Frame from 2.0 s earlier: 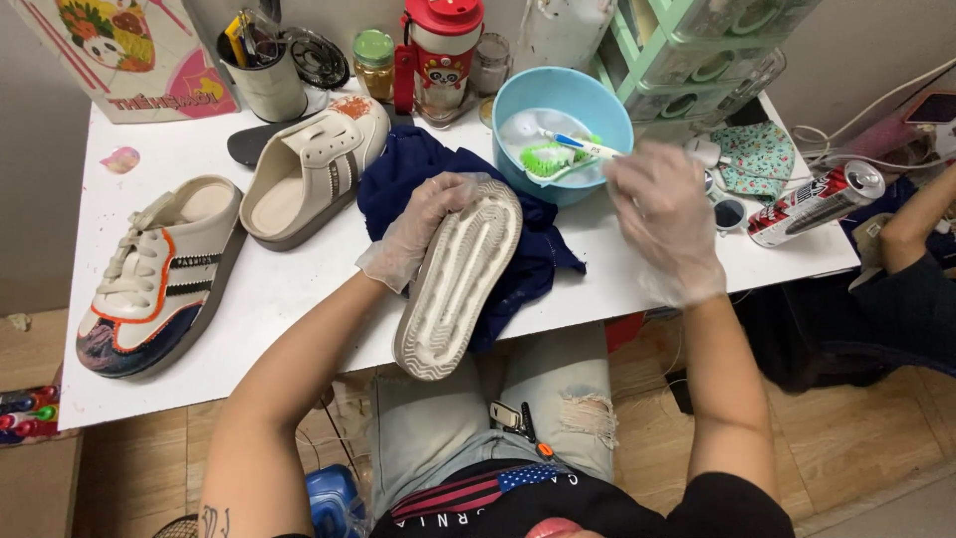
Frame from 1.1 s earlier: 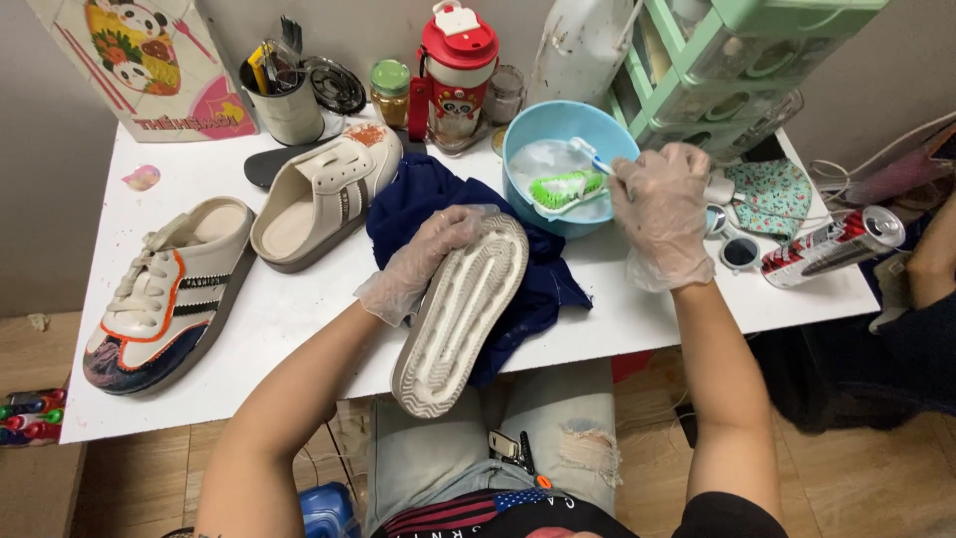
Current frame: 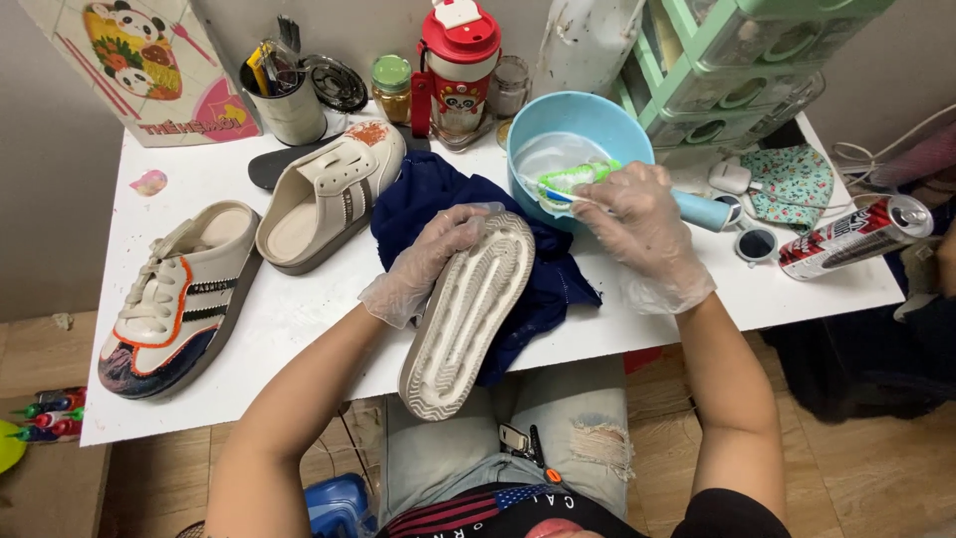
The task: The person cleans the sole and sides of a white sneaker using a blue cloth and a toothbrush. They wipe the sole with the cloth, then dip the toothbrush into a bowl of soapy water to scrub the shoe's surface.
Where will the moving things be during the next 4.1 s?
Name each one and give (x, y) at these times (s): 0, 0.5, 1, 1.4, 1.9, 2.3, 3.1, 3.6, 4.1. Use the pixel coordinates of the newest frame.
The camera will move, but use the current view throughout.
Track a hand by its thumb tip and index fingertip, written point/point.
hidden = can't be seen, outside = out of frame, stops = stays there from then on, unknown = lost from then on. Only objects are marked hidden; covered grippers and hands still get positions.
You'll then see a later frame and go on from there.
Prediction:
white sneaker with ridged gray sole: (468, 314) (466, 308) (461, 289) (458, 269) (457, 274) (457, 268) (452, 308) stops
blue and white toothbrush: (568, 197) (676, 163) (677, 175) (645, 175) (605, 163) (633, 114) (668, 207) (667, 218) (663, 205)
left hand: (472, 220)/(483, 213) (479, 223)/(493, 217) (470, 214)/(490, 209) (467, 207)/(489, 203) (465, 202)/(491, 201) (469, 197)/(496, 196) (468, 214)/(491, 206) (473, 209)/(482, 193) (475, 219)/(486, 206)
right hand: (570, 206)/(578, 201) (688, 176)/(704, 149) (685, 182)/(683, 168) (647, 178)/(646, 166) (609, 166)/(612, 157) (636, 117)/(645, 100) (675, 219)/(675, 206) (693, 244)/(683, 241) (692, 251)/(679, 226)

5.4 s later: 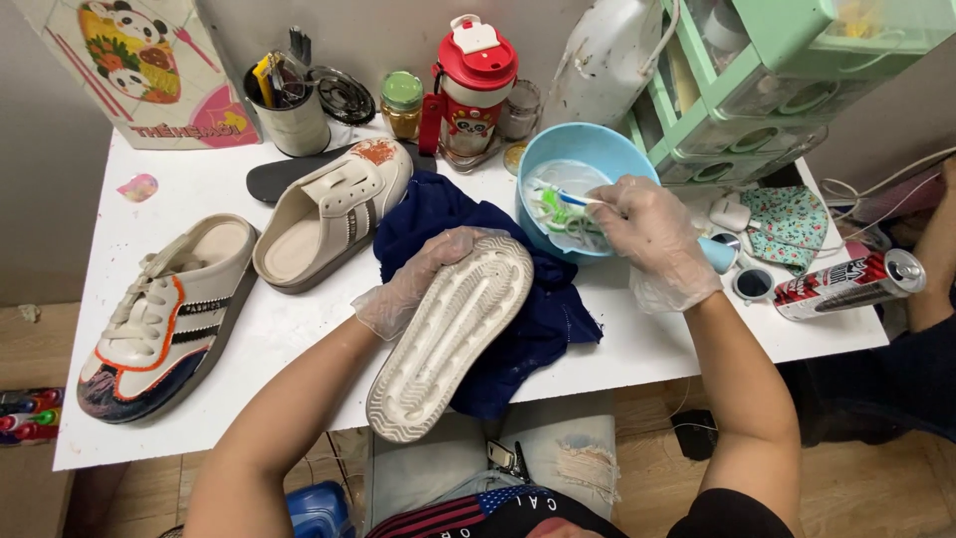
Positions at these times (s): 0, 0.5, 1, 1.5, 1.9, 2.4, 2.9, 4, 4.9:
white sneaker with ridged gray sole: (451, 336) (457, 346) (460, 348) (444, 341) (450, 348) (456, 359) (422, 363) (438, 359) (432, 363)
blue and white toothbrush: (580, 200) (625, 254) (657, 279) (628, 277) (606, 301) (607, 267) (610, 278) (560, 341) (542, 329)
green scrub brush: (565, 211) (585, 219) stops
left hand: (471, 235)/(500, 241) (485, 254)/(514, 248) (480, 253)/(499, 244) (475, 254)/(495, 254) (472, 253)/(489, 243) (481, 297)/(502, 269) (476, 327)/(506, 282) (485, 323)/(513, 293) (476, 324)/(509, 289)
right hand: (591, 207)/(589, 198) (629, 262)/(630, 254) (660, 302)/(664, 280) (631, 315)/(635, 281) (615, 326)/(619, 302) (624, 308)/(623, 291) (623, 321)/(632, 298) (570, 369)/(578, 351) (554, 364)/(555, 346)

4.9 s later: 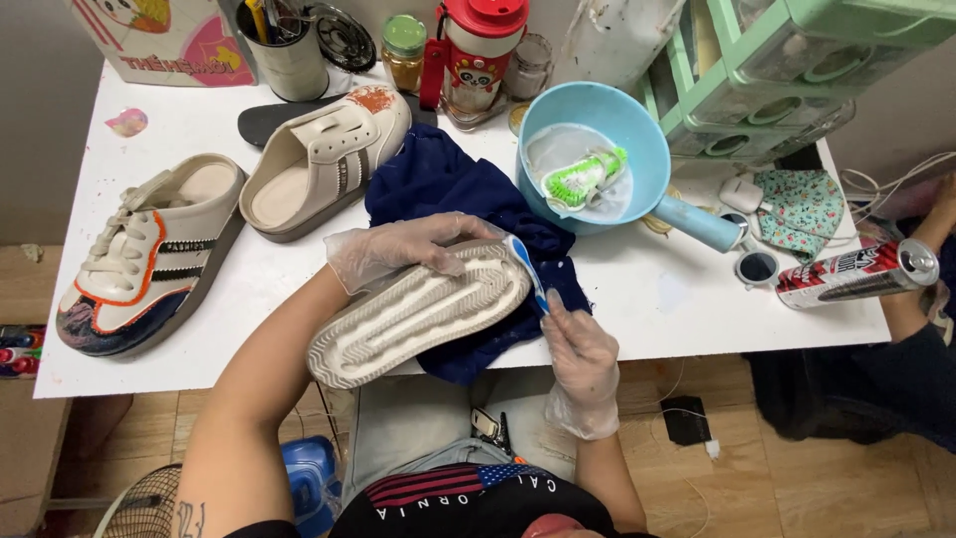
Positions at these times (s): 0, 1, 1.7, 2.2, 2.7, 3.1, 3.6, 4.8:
blue and white toothbrush: (536, 285) (520, 290) (528, 266) (537, 305) (538, 328) (612, 195) (580, 173) (580, 173)
dark blue cloth: (475, 247) (475, 247) (475, 247) (475, 247) (475, 247) (475, 247) (478, 244) (467, 228)
left hand: (468, 274)/(505, 243) (458, 272)/(494, 238) (453, 254)/(490, 229) (453, 258)/(492, 223) (455, 256)/(505, 215) (457, 261)/(504, 222) (448, 242)/(503, 188) (462, 241)/(503, 194)
right hand: (547, 324)/(549, 305) (536, 323)/(537, 303) (536, 312)/(539, 289) (543, 354)/(544, 328) (537, 374)/(537, 348) (597, 231)/(642, 195) (576, 296)/(577, 287) (502, 262)/(476, 247)

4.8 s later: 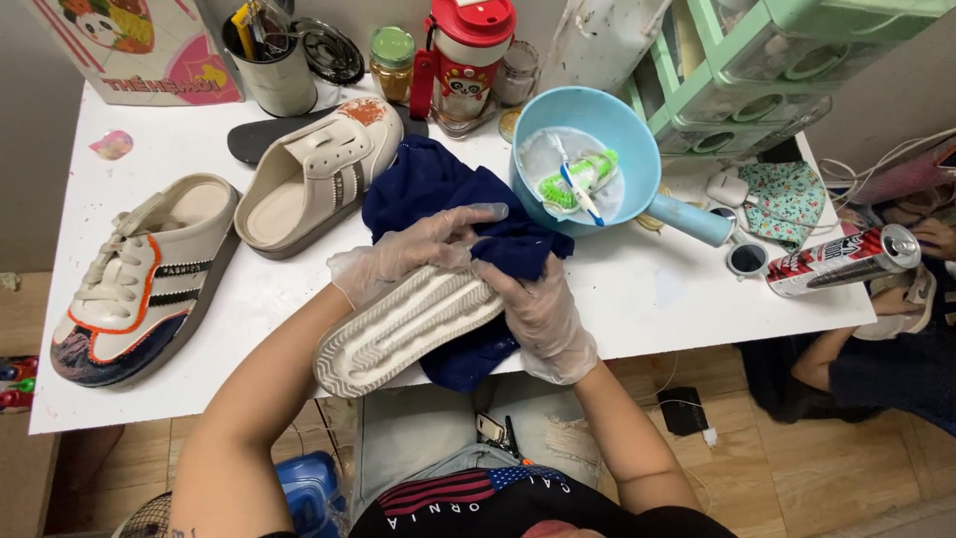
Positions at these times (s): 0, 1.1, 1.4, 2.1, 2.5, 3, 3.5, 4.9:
white sneaker with ridged gray sole: (417, 321) (423, 323) (420, 319) (428, 329) (413, 307) (393, 247) (437, 263) (506, 204)
blue and white toothbrush: (574, 182) (574, 182) (574, 182) (574, 182) (574, 182) (574, 182) (574, 182) (646, 115)
dark blue cloth: (471, 247) (486, 277) (477, 263) (482, 269) (495, 298) (543, 309) stops
left hand: (465, 259)/(501, 209) (476, 263)/(501, 205) (475, 260)/(498, 208) (482, 278)/(504, 210) (444, 251)/(480, 193) (392, 212)/(438, 176) (414, 214)/(452, 191) (505, 247)/(571, 134)
right hand: (505, 277)/(479, 264) (568, 300)/(565, 293) (522, 286)/(513, 250) (501, 349)/(487, 348) (584, 354)/(576, 327) (499, 390)/(496, 371) (568, 344)/(555, 333) (651, 115)/(653, 101)

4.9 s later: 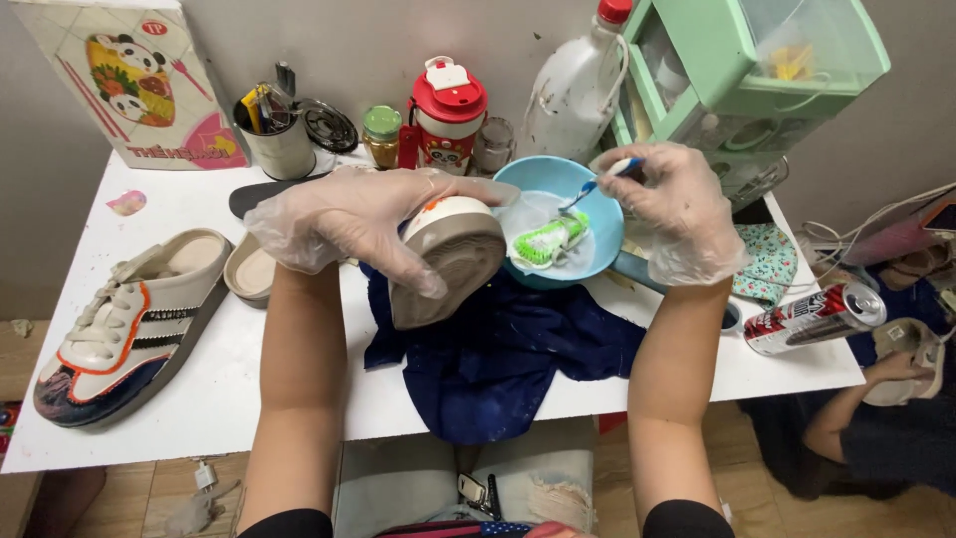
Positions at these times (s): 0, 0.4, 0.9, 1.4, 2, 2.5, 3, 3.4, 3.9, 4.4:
white sneaker with ridged gray sole: (445, 257) (444, 265) (454, 264) (461, 244) (459, 261) (462, 269) (449, 292) (459, 286) (439, 281) (425, 276)
blue and white toothbrush: (597, 182) (606, 179) (600, 177) (610, 182) (628, 227) (624, 207) (675, 239) (680, 200) (722, 142) (718, 154)
left hand: (438, 295)/(508, 198) (431, 303)/(501, 205) (440, 290)/(508, 203) (450, 247)/(506, 167) (455, 282)/(522, 193) (444, 320)/(518, 190) (422, 321)/(530, 252) (453, 329)/(522, 246) (460, 264)/(506, 243) (442, 266)/(453, 238)
right hand: (594, 182)/(597, 171) (618, 169)/(618, 161) (608, 168)/(657, 201) (623, 174)/(621, 167) (679, 245)/(686, 221) (673, 192)/(680, 183) (731, 212)/(725, 205) (764, 198)/(754, 177) (805, 176)/(825, 149) (800, 167)/(811, 150)

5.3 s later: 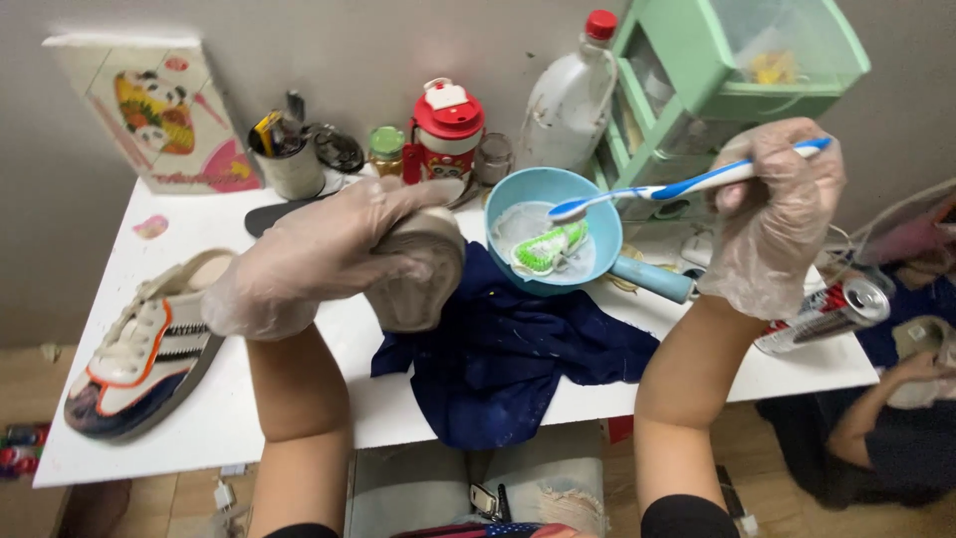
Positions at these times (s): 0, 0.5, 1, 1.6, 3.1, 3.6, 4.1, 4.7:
white sneaker with ridged gray sole: (414, 269) (433, 277) (435, 260) (414, 239) (449, 212) (451, 212) (443, 219) (440, 225)
blue and white toothbrush: (689, 185) (662, 190) (658, 198) (613, 188) (561, 223) (578, 173) (562, 164) (549, 187)
green scrub brush: (550, 245) (550, 245) (550, 245) (550, 245) (539, 244) (559, 212) (546, 226) (552, 214)
left hand: (427, 268)/(458, 194) (418, 263)/(473, 234) (428, 234)/(469, 218) (401, 168)/(416, 168) (438, 203)/(476, 185) (441, 197)/(475, 184) (444, 193)/(470, 179) (444, 189)/(466, 177)
right hand: (755, 134)/(766, 157) (712, 161)/(709, 169) (681, 190)/(670, 203) (621, 176)/(621, 184) (527, 202)/(581, 227) (577, 133)/(601, 178) (537, 140)/(564, 186) (543, 155)/(544, 176)

